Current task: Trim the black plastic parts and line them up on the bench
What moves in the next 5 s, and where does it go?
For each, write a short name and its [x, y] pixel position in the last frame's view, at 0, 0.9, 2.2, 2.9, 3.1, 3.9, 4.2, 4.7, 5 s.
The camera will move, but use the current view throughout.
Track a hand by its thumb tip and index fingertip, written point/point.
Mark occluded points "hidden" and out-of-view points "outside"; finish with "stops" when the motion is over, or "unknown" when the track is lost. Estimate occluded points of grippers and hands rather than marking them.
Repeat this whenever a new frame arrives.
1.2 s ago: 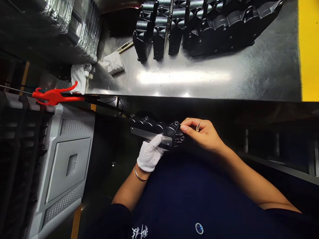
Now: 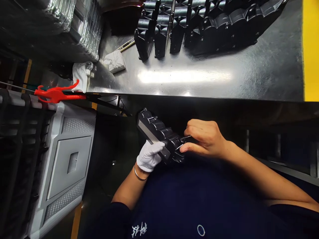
black plastic part with grey strip: [160, 136] [167, 141] [159, 130] [159, 131] [159, 131] [159, 130] [158, 130] [149, 130] [143, 131]
slim trimming knife: [187, 137] [203, 131] [183, 129] [185, 130] [185, 129] [184, 130] [182, 125] [182, 134] [180, 134]
left hand: [164, 143]/[162, 129] [166, 140]/[168, 138] [158, 133]/[159, 127] [160, 133]/[161, 129] [162, 132]/[162, 131] [161, 132]/[161, 129] [163, 132]/[163, 133] unknown
right hand: [178, 150]/[190, 142] [191, 144]/[205, 148] [185, 131]/[179, 133] [185, 133]/[180, 134] [185, 132]/[180, 135] [187, 129]/[180, 133] [183, 123]/[177, 126] [183, 134]/[181, 144] [180, 135]/[184, 147]

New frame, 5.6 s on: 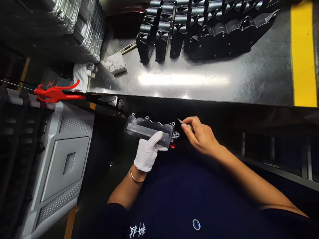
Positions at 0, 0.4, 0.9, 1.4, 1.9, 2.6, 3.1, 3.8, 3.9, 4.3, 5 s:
black plastic part with grey strip: [151, 132] [149, 131] [160, 132] [160, 132] [163, 133] [163, 132] [165, 133] [167, 134] [168, 134] [180, 133] [178, 151]
slim trimming knife: [184, 124] [196, 134] [209, 136] [206, 133] [207, 131] [208, 132] [208, 128] [208, 129] [208, 129] [206, 138] [198, 141]
left hand: [163, 132]/[162, 130] [164, 133]/[162, 128] [166, 134]/[169, 131] [167, 134]/[170, 130] [170, 135]/[173, 132] [171, 134]/[174, 131] [169, 134]/[174, 133] [170, 134]/[174, 134] [170, 133]/[175, 134] [166, 131]/[172, 133] [176, 138]/[171, 145]
right hand: [183, 125]/[181, 122] [180, 131]/[179, 135] [189, 147]/[193, 147] [185, 144]/[191, 143] [187, 146]/[195, 146] [187, 146]/[193, 145] [184, 155]/[193, 141] [185, 152]/[199, 145] [186, 153]/[199, 146] [181, 143]/[178, 125] [186, 140]/[181, 142]

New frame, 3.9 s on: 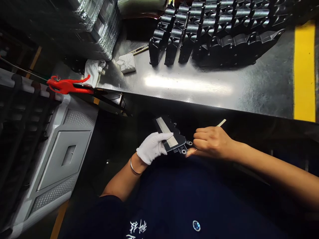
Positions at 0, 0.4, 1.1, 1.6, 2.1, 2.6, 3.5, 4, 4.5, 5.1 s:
black plastic part with grey strip: [170, 135] [183, 134] [179, 151] [179, 149] [180, 153] [178, 151] [176, 146] [176, 145] [174, 141] [173, 141]
slim trimming knife: [210, 133] [209, 140] [199, 143] [188, 141] [191, 147] [189, 144] [192, 141] [191, 141] [191, 135] [193, 136]
left hand: [172, 134]/[177, 135] [169, 131]/[175, 134] [179, 138]/[172, 145] [176, 136]/[170, 143] [178, 138]/[170, 145] [175, 134]/[169, 142] [174, 129]/[167, 138] [173, 126]/[166, 139] [171, 122]/[167, 136] [169, 122]/[169, 136]
right hand: [187, 154]/[199, 148] [184, 143]/[183, 125] [188, 141]/[183, 143] [189, 139]/[194, 150] [191, 147]/[204, 158] [191, 143]/[193, 152] [184, 152]/[193, 147] [184, 148]/[193, 146] [195, 135]/[192, 140] [188, 135]/[188, 140]

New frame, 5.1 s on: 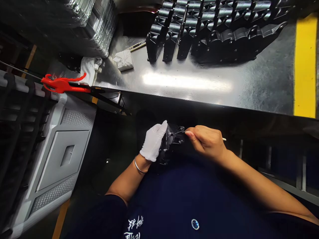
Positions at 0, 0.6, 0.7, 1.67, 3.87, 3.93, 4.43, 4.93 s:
slim trimming knife: [192, 134] [185, 137] [185, 140] [192, 141] hidden [186, 129] [126, 73] [134, 52]
red air blow gun: [61, 85] [61, 85] [61, 85] [61, 85] [130, 141] [128, 141] [153, 128] [281, 62]
left hand: [168, 120]/[168, 134] [167, 120]/[165, 133] [170, 121]/[166, 133] [167, 120]/[165, 131] [135, 134]/[135, 132] [135, 134]/[134, 132] unknown
right hand: [187, 133]/[187, 138] [187, 139]/[189, 148] [189, 142]/[194, 154] [183, 151]/[195, 152] unknown

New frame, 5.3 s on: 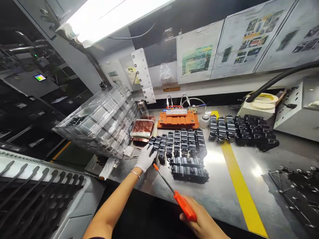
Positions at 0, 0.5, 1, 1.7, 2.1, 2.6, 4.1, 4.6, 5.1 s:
red air blow gun: [184, 206] [193, 209] [200, 203] outside outside outside outside outside outside
black plastic part with grey strip: [201, 143] [201, 143] [201, 143] [201, 143] [201, 143] [203, 143] [203, 141] [203, 150] [204, 159]
left hand: [154, 154]/[152, 147] [159, 150]/[158, 144] [166, 153]/[166, 146] [210, 159]/[203, 149] [211, 160]/[203, 148] [221, 155]/[216, 148] [217, 142]/[209, 139] unknown
right hand: [180, 213]/[175, 201] [197, 220]/[213, 235] [208, 218]/outside [300, 227]/outside [299, 192]/outside outside [305, 195]/[316, 220] outside [318, 210]/outside

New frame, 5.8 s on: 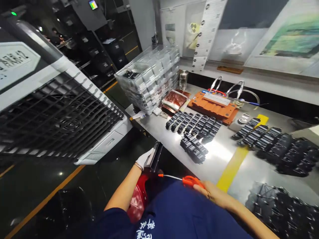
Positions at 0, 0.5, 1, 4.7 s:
red air blow gun: [193, 183] [162, 163] [154, 171] [177, 185]
black plastic part with grey strip: [154, 158] [129, 154] [132, 152] [208, 163]
left hand: [154, 148]/[158, 154] [134, 158]/[135, 154] [136, 148]/[137, 147] [150, 152]/[152, 153]
right hand: [193, 180]/[193, 187] [157, 165]/[162, 171] [149, 174]/[158, 182] [169, 185]/[172, 191]

